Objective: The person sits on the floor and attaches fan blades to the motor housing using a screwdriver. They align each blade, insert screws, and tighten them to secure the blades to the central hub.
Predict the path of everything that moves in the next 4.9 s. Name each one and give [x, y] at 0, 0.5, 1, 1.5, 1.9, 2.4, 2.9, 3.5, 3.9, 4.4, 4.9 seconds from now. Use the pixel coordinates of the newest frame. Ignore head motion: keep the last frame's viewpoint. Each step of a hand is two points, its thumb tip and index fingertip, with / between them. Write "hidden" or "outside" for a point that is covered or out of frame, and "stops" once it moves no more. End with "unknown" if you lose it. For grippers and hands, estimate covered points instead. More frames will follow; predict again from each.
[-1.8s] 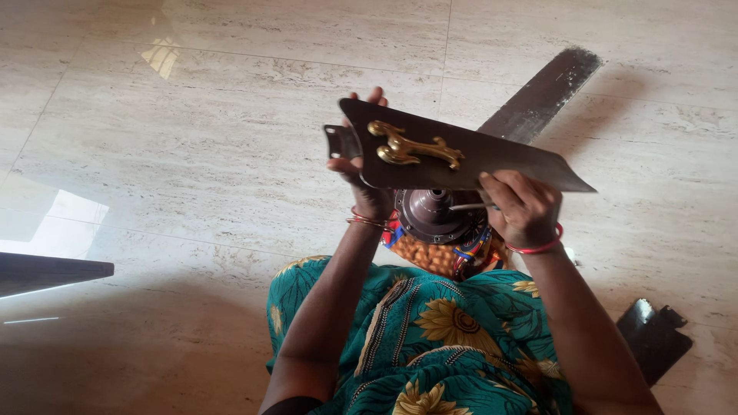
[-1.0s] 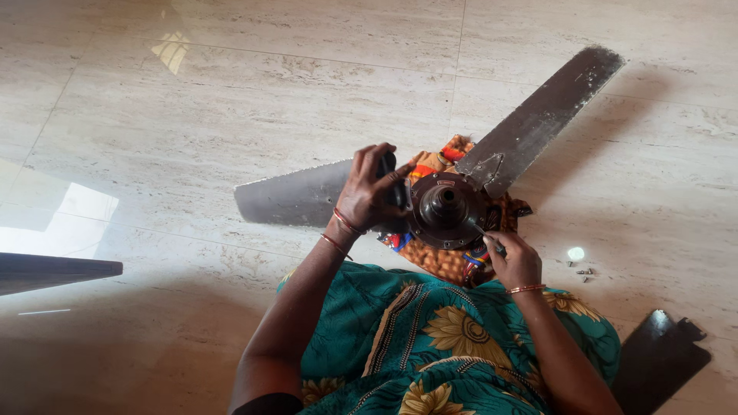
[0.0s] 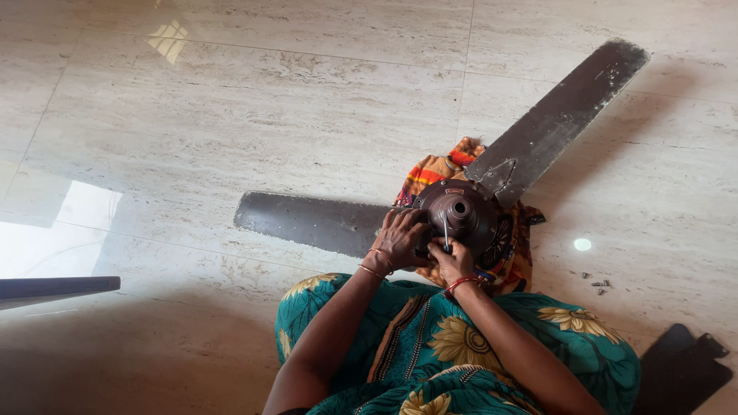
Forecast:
dark brown fan blade with gold ornament: [329, 225] [329, 224] [325, 220] [323, 227] [318, 228] [324, 231] [325, 233] [321, 213] [321, 214] [325, 209] [329, 211]
black-handled screwdriver: [446, 236] [448, 236] [525, 224] [513, 227] [519, 243] stops
left hand: [429, 265]/[429, 222] [382, 276]/[404, 205] [386, 269]/[412, 207] [388, 265]/[406, 202] [389, 263]/[404, 200] [387, 268]/[406, 205] [388, 263]/[404, 201] [379, 260]/[410, 200] [379, 258]/[410, 200] [415, 237]/[381, 198] [393, 231]/[378, 238]
right hand: [430, 245]/[432, 243] [431, 244]/[433, 242] [509, 236]/[509, 243] [500, 243]/[512, 235] [577, 234]/[583, 233] [592, 278]/[603, 282] [604, 277]/[606, 277] [529, 245]/[529, 223] [432, 275]/[432, 229] [428, 256]/[429, 224] [433, 255]/[430, 224]

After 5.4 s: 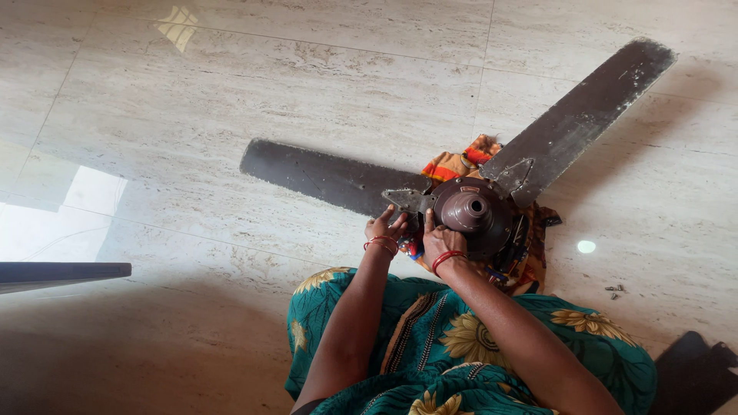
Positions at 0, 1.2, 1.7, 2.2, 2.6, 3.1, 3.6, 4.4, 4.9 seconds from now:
dark brown fan blade with gold ornament: [334, 181] [318, 169] [321, 169] [320, 171] [319, 168] stops
small metal screw: hidden hidden [475, 229] [441, 183] hidden hidden hidden hidden hidden
right hand: [433, 246]/[433, 208] [452, 268]/[451, 266] [480, 234]/[477, 227] [451, 185]/[447, 183] [445, 188]/[439, 186] [446, 189]/[441, 183] [448, 190]/[442, 183] [445, 189]/[437, 184] [442, 187]/[436, 180]

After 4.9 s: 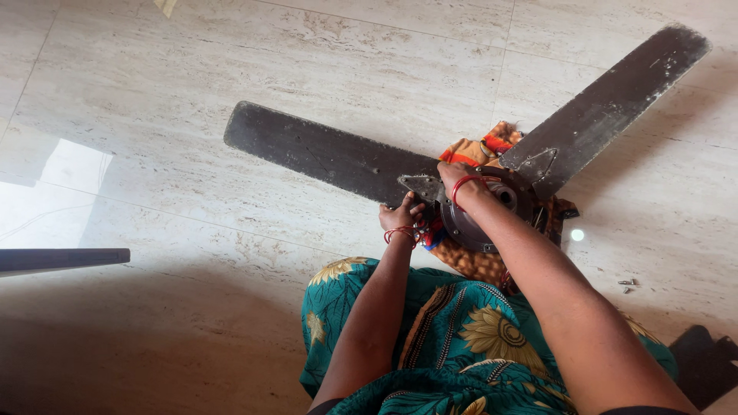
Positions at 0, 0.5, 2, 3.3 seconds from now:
dark brown fan blade with gold ornament: [330, 154] [328, 165] [323, 171] [321, 168]
left hand: [410, 192]/[394, 200] [400, 200]/[384, 205] stops
right hand: [453, 182]/[447, 175] [442, 185]/[441, 183] [440, 195]/[439, 186] [440, 193]/[441, 181]

